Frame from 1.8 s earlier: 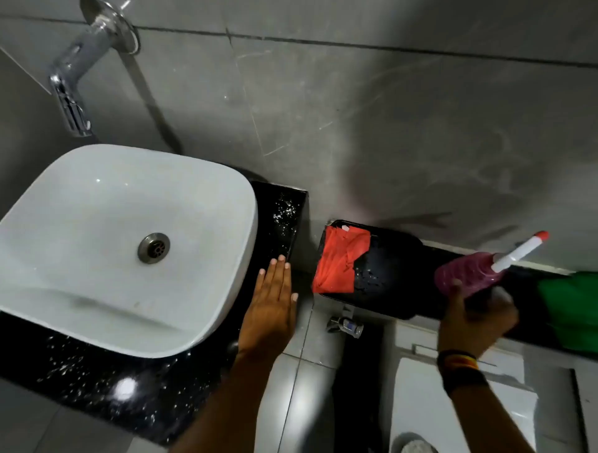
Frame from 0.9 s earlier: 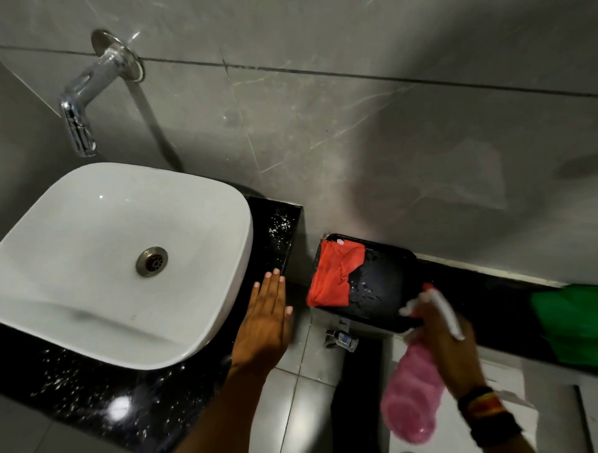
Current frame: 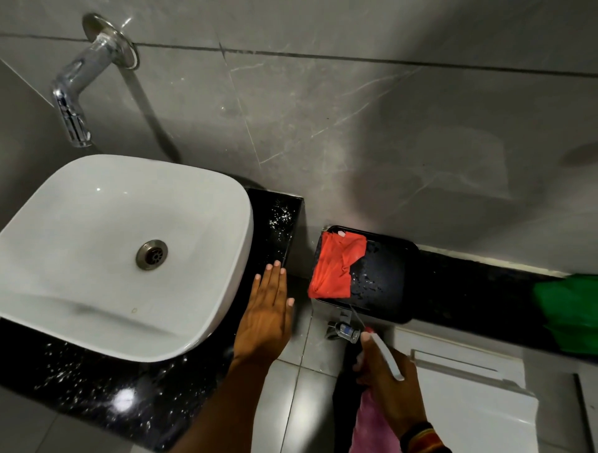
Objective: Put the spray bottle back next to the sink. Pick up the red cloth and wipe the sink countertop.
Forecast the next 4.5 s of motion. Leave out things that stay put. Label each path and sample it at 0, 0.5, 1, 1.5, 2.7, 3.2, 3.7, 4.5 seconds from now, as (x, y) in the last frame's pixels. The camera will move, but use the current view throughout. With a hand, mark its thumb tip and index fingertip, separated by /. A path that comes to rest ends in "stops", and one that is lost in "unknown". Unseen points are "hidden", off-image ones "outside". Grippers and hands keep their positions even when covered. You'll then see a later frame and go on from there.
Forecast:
pink spray bottle: (376, 416) (382, 408) (455, 299) (473, 276) (478, 275) stops
red cloth: (336, 264) (336, 264) (336, 264) (336, 264) (335, 262) (285, 191) (261, 193) (264, 276)
left hand: (289, 299)/(281, 270) (290, 299)/(281, 270) (289, 299)/(281, 270) (289, 297)/(281, 269) (289, 296)/(281, 268) (289, 298)/(281, 268) (287, 297)/(278, 268) (251, 366)/(242, 329)
right hand: (365, 337)/(356, 355) (378, 322)/(372, 357) (492, 248)/(481, 252) (485, 261)/(503, 265) (334, 257)/(340, 262) (287, 213)/(297, 182) (279, 213)/(259, 199) (262, 280)/(257, 265)

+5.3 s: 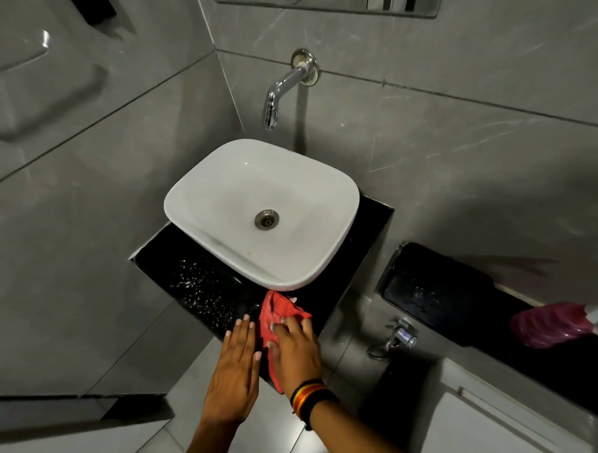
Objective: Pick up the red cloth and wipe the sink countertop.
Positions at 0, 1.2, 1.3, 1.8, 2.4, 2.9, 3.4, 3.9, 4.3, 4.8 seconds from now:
red cloth: (279, 327) (235, 295) (219, 282) (169, 234) (154, 264) (186, 258) (184, 264) (248, 316) (269, 328) (271, 330)
left hand: (257, 353)/(250, 322) (236, 306)/(248, 286) (218, 293)/(229, 273) (180, 239)/(177, 228) (183, 253)/(169, 257) (183, 257)/(179, 241) (190, 261)/(185, 246) (262, 304)/(249, 282) (276, 313)/(262, 291) (253, 318)/(250, 292)
right hand: (273, 337)/(273, 321) (306, 309)/(313, 298) (306, 307)/(313, 298) (306, 308)/(313, 295) (304, 307)/(311, 293) (305, 306)/(312, 298) (305, 306)/(313, 294) (303, 307)/(311, 291) (304, 319)/(311, 301) (262, 332)/(285, 306)

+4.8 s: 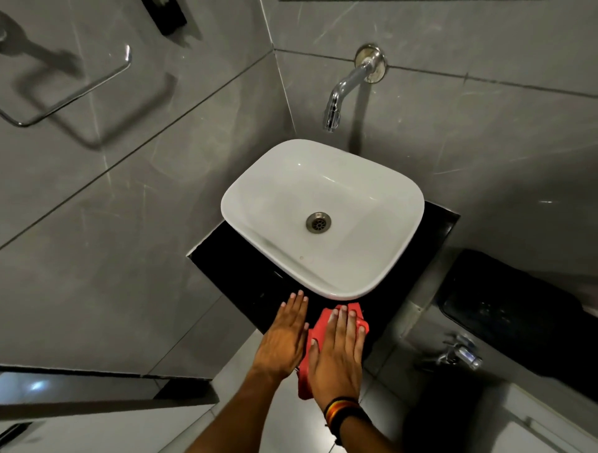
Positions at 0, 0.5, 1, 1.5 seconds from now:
red cloth: (329, 341) (360, 336) (424, 256) (450, 244)
left hand: (306, 324)/(303, 296) (323, 318)/(313, 294) (334, 317)/(327, 303) (333, 315)/(324, 306)
right hand: (315, 340)/(338, 314) (337, 337)/(360, 310) (408, 253)/(425, 227) (430, 244)/(449, 223)

